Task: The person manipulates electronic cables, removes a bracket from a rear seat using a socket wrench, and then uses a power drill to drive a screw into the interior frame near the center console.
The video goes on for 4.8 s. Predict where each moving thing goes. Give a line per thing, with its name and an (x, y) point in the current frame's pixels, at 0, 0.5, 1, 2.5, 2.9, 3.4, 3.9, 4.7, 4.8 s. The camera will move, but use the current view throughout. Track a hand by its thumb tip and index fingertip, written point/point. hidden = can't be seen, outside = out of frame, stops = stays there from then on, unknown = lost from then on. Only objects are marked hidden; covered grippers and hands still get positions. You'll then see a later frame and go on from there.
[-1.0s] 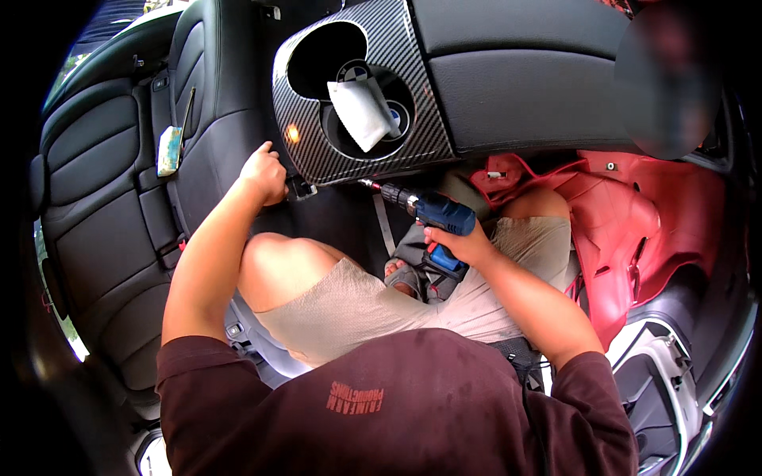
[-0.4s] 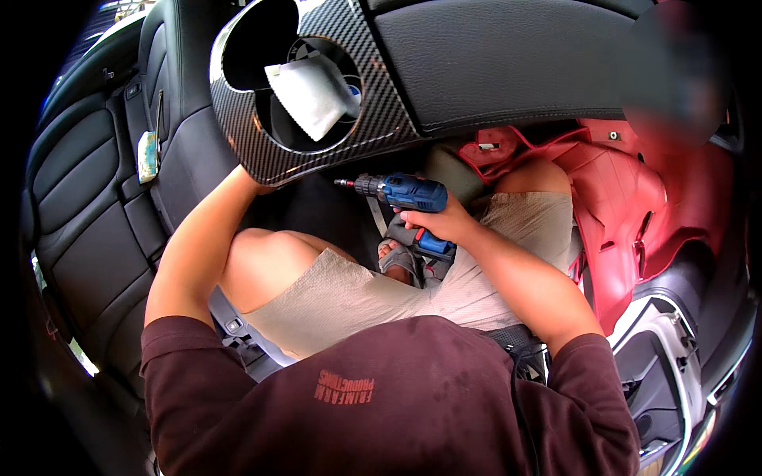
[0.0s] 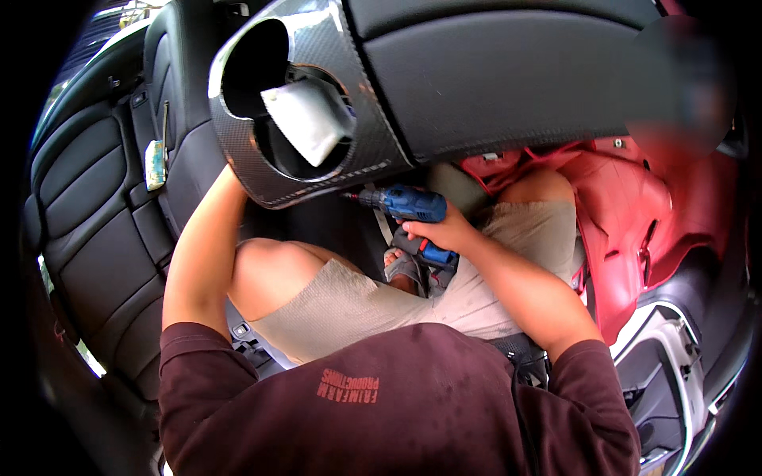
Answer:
blue cordless power drill: (412, 208) (421, 202) (467, 201) (437, 195) (402, 196) (374, 232) (396, 268) (404, 291) (401, 291)
left hand: (301, 109)/(300, 96) (253, 159)/(252, 149) (319, 277)/(310, 253) (321, 267)/(324, 244) (309, 290)/(271, 268) (305, 293)/(268, 274) (303, 300)/(265, 280) (301, 294)/(262, 274) (301, 294)/(262, 273)
right hand: (404, 227)/(400, 208) (413, 218)/(408, 209) (443, 218)/(439, 194) (429, 215)/(424, 191) (414, 223)/(387, 184) (384, 244)/(352, 216) (400, 262)/(383, 275) (406, 283)/(390, 302) (404, 283)/(386, 302)

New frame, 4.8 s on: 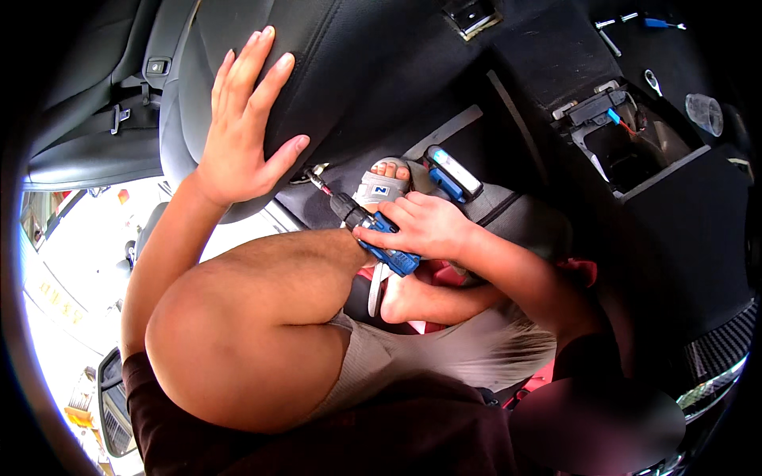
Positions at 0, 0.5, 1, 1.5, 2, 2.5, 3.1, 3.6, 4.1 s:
blue cordless power drill: (387, 240) (377, 251) (378, 256) (380, 261) (379, 262) (463, 302) (534, 322) (593, 190) (660, 32)
left hand: (293, 130)/(291, 52) (295, 131)/(291, 52) (287, 131)/(289, 62) (317, 190)/(314, 176) (322, 195)/(317, 185) (402, 164)/(396, 151) outside (192, 128)/(184, 126) (202, 116)/(194, 101)
right hand: (396, 235)/(362, 234) (383, 249)/(351, 240) (387, 261)/(353, 246) (391, 254)/(354, 246) (391, 257)/(354, 248) (467, 308)/(471, 265) (523, 336)/(562, 303) (546, 231)/(640, 173) (645, 56)/(678, 45)

